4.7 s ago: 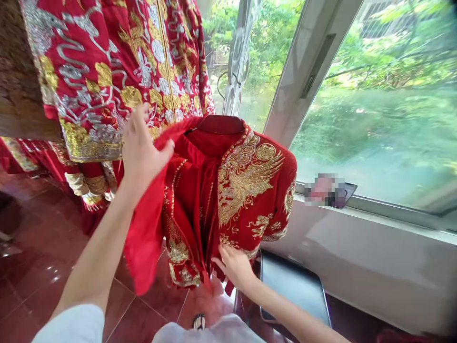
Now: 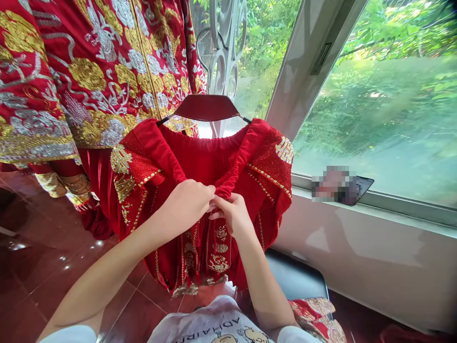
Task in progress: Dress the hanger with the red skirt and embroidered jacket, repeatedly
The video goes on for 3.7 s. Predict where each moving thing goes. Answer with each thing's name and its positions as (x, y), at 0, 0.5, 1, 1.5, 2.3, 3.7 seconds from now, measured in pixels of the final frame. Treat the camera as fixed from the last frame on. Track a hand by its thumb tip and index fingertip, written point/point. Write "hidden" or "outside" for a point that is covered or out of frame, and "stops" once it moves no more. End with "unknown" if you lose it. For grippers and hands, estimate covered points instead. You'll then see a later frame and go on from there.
red skirt with gold trim: (204, 200) (204, 202) (206, 197) (209, 203) (195, 213) (213, 261)
left hand: (207, 197)/(207, 203) (204, 206)/(208, 207) (192, 193)/(195, 200) (176, 193)/(174, 199) (89, 137)/(100, 139) (144, 234)/(144, 235)
right hand: (210, 195)/(209, 200) (211, 199)/(213, 207) (203, 199)/(203, 205) (208, 232)/(209, 246) (285, 144)/(270, 146) (274, 224)/(267, 219)

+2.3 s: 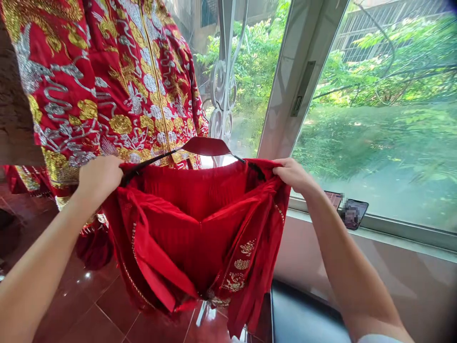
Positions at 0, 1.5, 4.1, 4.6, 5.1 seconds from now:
red skirt with gold trim: (200, 233) (217, 287) (222, 232) (230, 230) (213, 230)
dark red and black hanger: (206, 147) (206, 147) (216, 145) (212, 145) (211, 144)
left hand: (120, 168)/(126, 168) (150, 256)/(150, 256) (250, 148)/(243, 152) (249, 146)/(244, 152) (248, 150)/(243, 153)
right hand: (276, 173)/(263, 174) (276, 247)/(269, 242) (287, 163)/(284, 163) (281, 151)/(276, 151) (279, 145)/(272, 147)

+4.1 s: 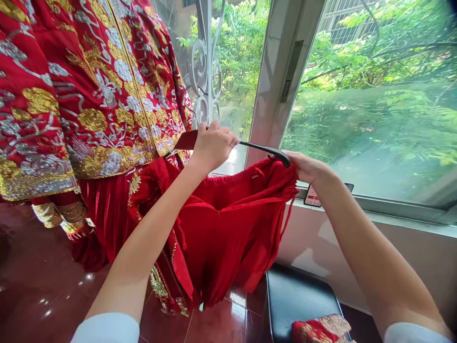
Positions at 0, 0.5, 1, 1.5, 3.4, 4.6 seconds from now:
red skirt with gold trim: (214, 229) (220, 226) (204, 228) (197, 226) (195, 231) (203, 239)
left hand: (236, 141)/(229, 146) (235, 139)/(230, 145) (234, 143)/(229, 146) (232, 143)/(229, 147) (136, 139)/(133, 154) (169, 196)/(152, 193)
right hand: (274, 154)/(271, 155) (267, 142)/(262, 142) (264, 136)/(259, 138) (242, 178)/(241, 173) (200, 140)/(212, 146) (234, 161)/(236, 151)

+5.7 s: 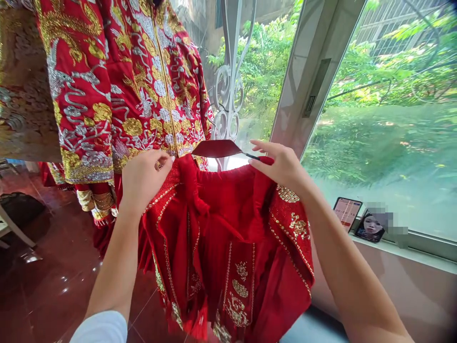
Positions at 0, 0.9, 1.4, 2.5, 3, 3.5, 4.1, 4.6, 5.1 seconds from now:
red skirt with gold trim: (225, 243) (222, 228) (220, 239) (221, 233) (234, 209) (220, 220) (220, 220) (212, 227) (214, 231)
left hand: (180, 163)/(175, 166) (184, 155)/(182, 168) unknown
right hand: (250, 161)/(247, 144) (265, 153)/(266, 165) (256, 148)/(270, 159) (256, 150)/(270, 161) unknown

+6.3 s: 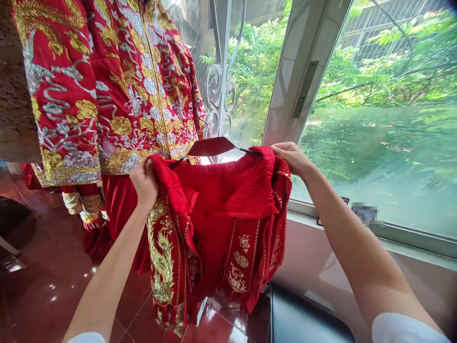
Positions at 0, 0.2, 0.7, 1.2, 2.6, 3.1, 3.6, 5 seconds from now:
red skirt with gold trim: (218, 229) (217, 225) (220, 224) (219, 220) (210, 215) (204, 216) (214, 213) (202, 223)
left hand: (152, 157)/(160, 165) (165, 155)/(169, 161) (194, 204)/(189, 181) (196, 223)/(203, 226) (203, 232)/(205, 226) unknown
right hand: (266, 147)/(266, 155) (266, 152)/(265, 159) (240, 221)/(238, 228) (202, 214)/(204, 222) (205, 209)/(208, 220) (205, 217)/(208, 227) (213, 235)/(215, 249) (195, 240)/(195, 249)

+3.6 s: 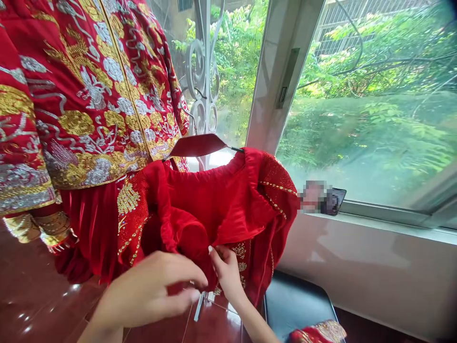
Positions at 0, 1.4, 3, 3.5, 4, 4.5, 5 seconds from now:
red skirt with gold trim: (207, 219) (195, 232) (200, 236) (202, 240) (203, 236) (200, 239) (197, 247)
left hand: (198, 278)/(199, 271) (184, 255)/(178, 246) (183, 245)/(189, 248) unknown
right hand: (209, 244)/(213, 258) (190, 253)/(190, 263) (190, 250)/(186, 258) (189, 239)/(186, 247) (192, 242)/(190, 250) (202, 248)/(203, 254) (197, 214)/(205, 230)

